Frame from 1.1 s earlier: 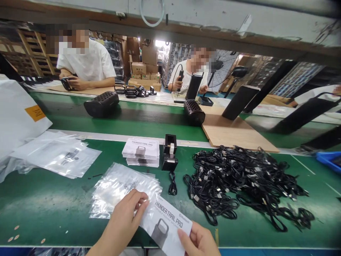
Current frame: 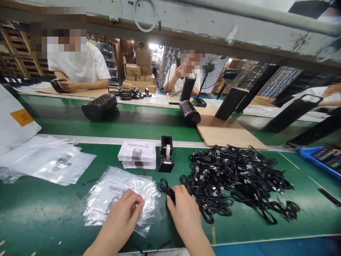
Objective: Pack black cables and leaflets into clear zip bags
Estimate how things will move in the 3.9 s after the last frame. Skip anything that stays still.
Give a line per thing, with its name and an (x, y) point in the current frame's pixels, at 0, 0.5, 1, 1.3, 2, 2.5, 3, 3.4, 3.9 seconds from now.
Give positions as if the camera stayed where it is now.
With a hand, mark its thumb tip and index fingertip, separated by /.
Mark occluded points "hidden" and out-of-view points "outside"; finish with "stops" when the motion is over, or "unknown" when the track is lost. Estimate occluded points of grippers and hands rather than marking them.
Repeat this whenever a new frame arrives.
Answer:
white printed leaflet: (123, 198) (127, 195) (135, 209) (132, 214) (142, 193) (152, 188) (152, 185) (155, 192) (156, 192)
clear zip bag: (128, 197) (131, 197) (132, 209) (129, 214) (142, 192) (148, 186) (148, 184) (151, 191) (152, 191)
coiled black cable: (168, 190) (150, 202) (133, 205) (129, 212) (137, 196) (141, 195) (139, 190) (143, 198) (144, 199)
left hand: (143, 201)/(143, 210) (143, 200)/(143, 206) (125, 178)/(127, 178) (116, 192)/(134, 164) (132, 175)/(135, 179) (139, 175)/(139, 176) (137, 175)/(140, 182) (140, 180)/(144, 184) (150, 180)/(148, 182)
right hand: (172, 195)/(172, 193) (158, 208)/(151, 202) (130, 194)/(135, 196) (126, 201)/(131, 197) (170, 185)/(164, 176) (158, 169)/(153, 172) (164, 171)/(161, 167) (164, 176)/(155, 176) (168, 175)/(165, 166)

